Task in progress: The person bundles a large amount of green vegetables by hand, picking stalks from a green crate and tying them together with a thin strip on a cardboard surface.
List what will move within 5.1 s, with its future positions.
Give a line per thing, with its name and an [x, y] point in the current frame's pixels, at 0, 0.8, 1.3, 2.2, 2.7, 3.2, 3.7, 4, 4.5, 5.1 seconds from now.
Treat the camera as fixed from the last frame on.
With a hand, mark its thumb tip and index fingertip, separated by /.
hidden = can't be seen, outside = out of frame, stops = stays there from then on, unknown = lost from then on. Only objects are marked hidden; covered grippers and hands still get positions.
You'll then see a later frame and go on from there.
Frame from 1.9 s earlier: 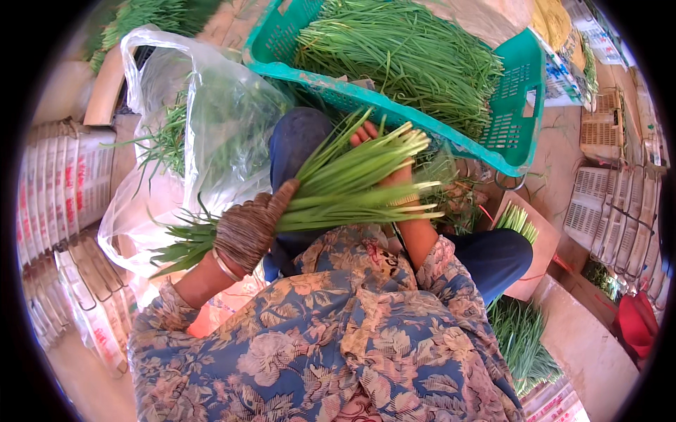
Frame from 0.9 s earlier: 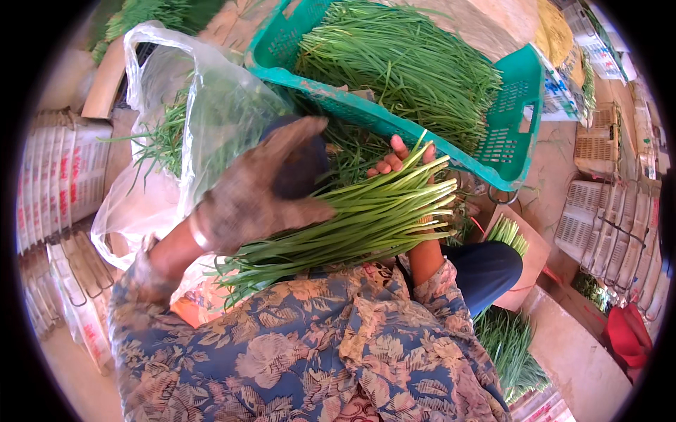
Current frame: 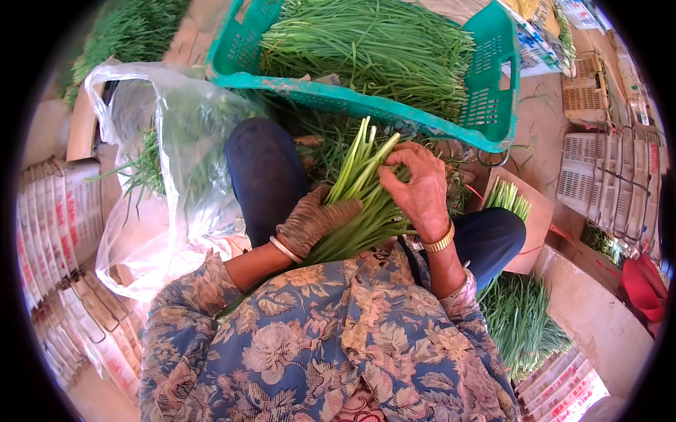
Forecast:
bunch of green chives: [354, 211] [361, 214] [361, 213] [362, 220] [363, 220] [361, 220] [367, 223] stops
left hand: [360, 209]/[355, 194] [348, 195]/[350, 194] [356, 202]/[356, 196] [352, 203]/[350, 195] [357, 204]/[352, 191] [352, 201]/[350, 193] [350, 197]/[352, 194] stops
right hand: [386, 171]/[395, 165] [432, 181]/[437, 182] [387, 151]/[387, 140] [401, 149]/[401, 131] [387, 163]/[383, 160] [374, 171]/[381, 155] [408, 150]/[408, 145] [382, 185]/[395, 174] [393, 197]/[393, 184] [448, 157]/[448, 153]

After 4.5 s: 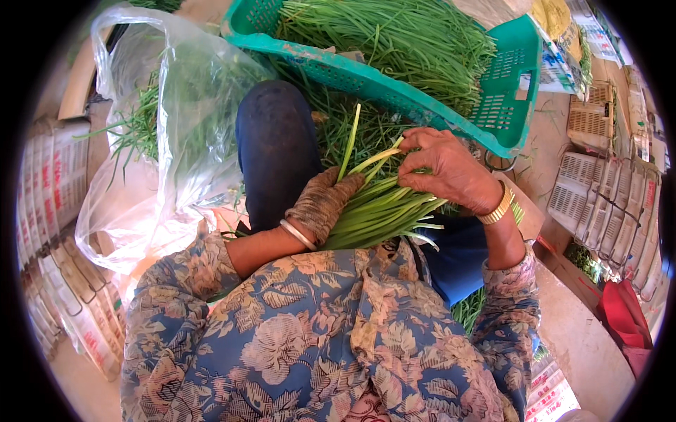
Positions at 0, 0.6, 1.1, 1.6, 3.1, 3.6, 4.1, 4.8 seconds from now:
bunch of green chives: [370, 211] [372, 209] [372, 209] [381, 215] [351, 191] [359, 191] [369, 191] [365, 200]
left hand: [359, 177]/[361, 175] [357, 181]/[359, 179] [361, 185]/[361, 181] [383, 215]/[380, 198] [343, 165]/[355, 169] [356, 176]/[359, 176] [368, 195]/[363, 178] [365, 178]/[363, 167]
right hand: [408, 185]/[408, 172] [459, 153]/[458, 149] [420, 178]/[394, 161] [439, 172]/[435, 163] [427, 198]/[406, 175] [407, 186]/[402, 181] [424, 159]/[417, 144] [410, 164]/[413, 157]

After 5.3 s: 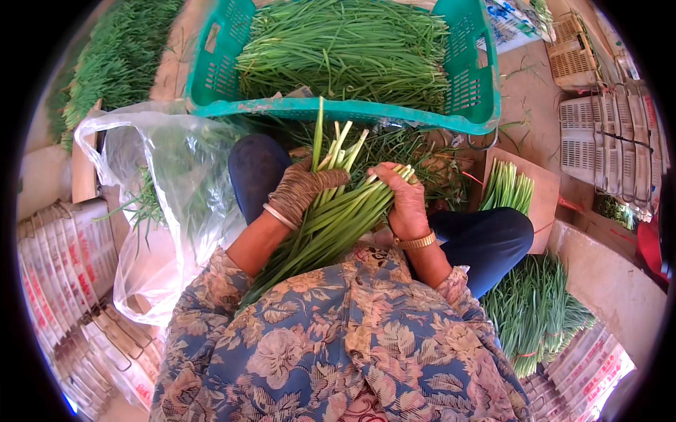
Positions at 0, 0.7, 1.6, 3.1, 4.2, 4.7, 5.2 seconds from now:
bunch of green chives: [327, 227] [329, 226] [332, 218] [332, 224] [343, 229] [336, 217] [338, 224]
left hand: [347, 177]/[339, 160] [355, 180]/[356, 166] [353, 177]/[348, 157] [368, 175]/[366, 168] [381, 137]/[387, 137] [369, 147]/[360, 166] [352, 181]/[360, 173]
right hand: [380, 169]/[380, 164] [383, 161]/[384, 159] [389, 157]/[389, 155] [386, 160]/[388, 157] [375, 162]/[379, 155] [411, 144]/[410, 132] [415, 142]/[413, 139]

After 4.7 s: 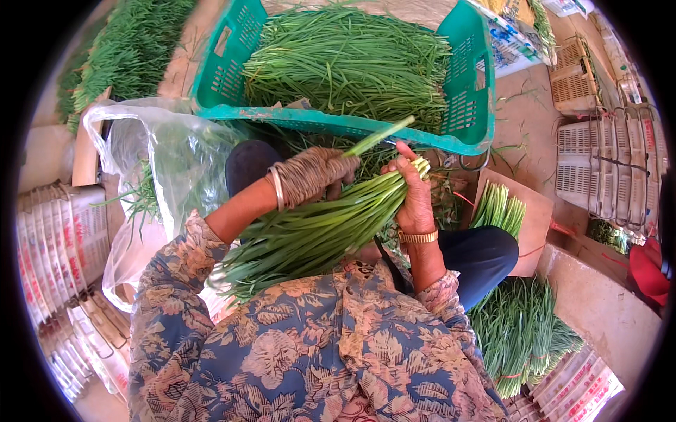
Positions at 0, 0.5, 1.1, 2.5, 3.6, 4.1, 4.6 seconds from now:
bunch of green chives: [322, 227] [324, 234] [330, 240] [334, 239] [323, 243] [328, 239] [325, 249]
left hand: [357, 161]/[348, 179] [340, 192]/[349, 186] [328, 171]/[329, 151] [364, 153]/[363, 158] [333, 191]/[331, 192] [346, 151]/[345, 140] [335, 81]/[330, 74]
right hand: [400, 160]/[400, 149] [404, 159]/[402, 156] [416, 164]/[414, 159] [402, 176]/[396, 163] [403, 172]/[404, 165] [397, 176]/[397, 166] [392, 190]/[389, 180]

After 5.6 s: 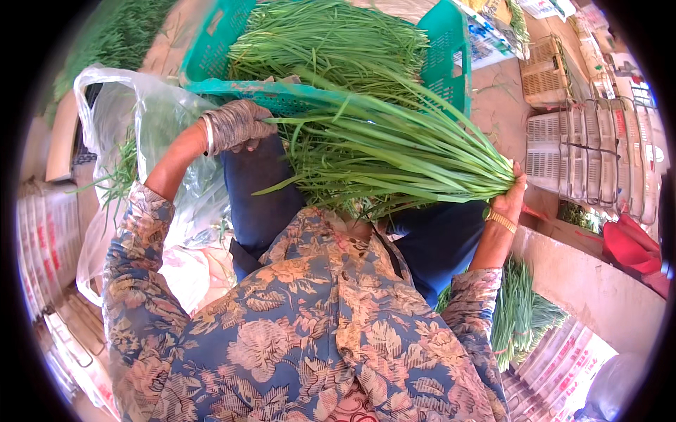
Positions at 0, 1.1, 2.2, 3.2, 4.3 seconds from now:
bunch of green chives: [407, 158] [388, 185] [355, 185] [503, 167] [464, 203]
left hand: [275, 132]/[273, 131] [444, 150]/[447, 143] [389, 145]/[394, 132] [500, 34]/[501, 36] [453, 194]/[448, 195]
right hand: [514, 165]/[511, 160] [431, 130]/[431, 121] [396, 143]/[440, 105] [506, 158]/[514, 148] [460, 212]/[484, 209]

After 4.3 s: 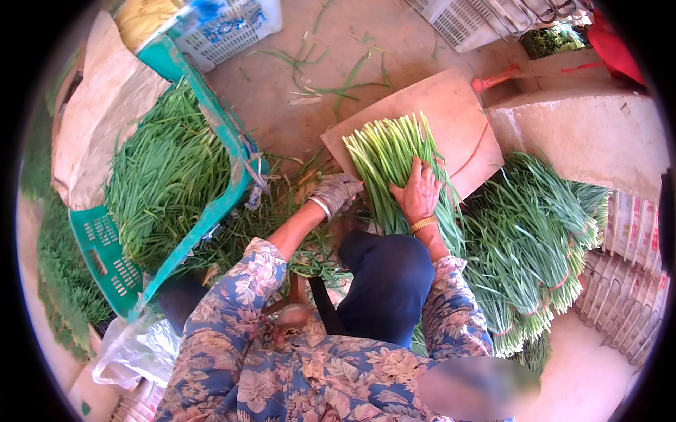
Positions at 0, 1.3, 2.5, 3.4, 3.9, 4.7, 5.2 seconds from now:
bunch of green chives: [389, 174] [383, 189] [390, 200] [396, 204] [398, 208] [394, 205] [388, 211]
thin red tie strip: [325, 198] [325, 198] [400, 158] [409, 170] [413, 176] [403, 166] [398, 168]
left hand: [361, 186]/[358, 191] [362, 184]/[359, 189] [393, 175]/[393, 173] [411, 164]/[405, 157] [405, 168]/[401, 166] [396, 171]/[395, 169] [397, 164]/[388, 163]
right hand: [393, 187]/[418, 157] [367, 198]/[403, 159] [369, 196]/[402, 159] [377, 195]/[410, 172] [416, 177]/[420, 177] [395, 173]/[393, 170] [394, 171]/[393, 173]

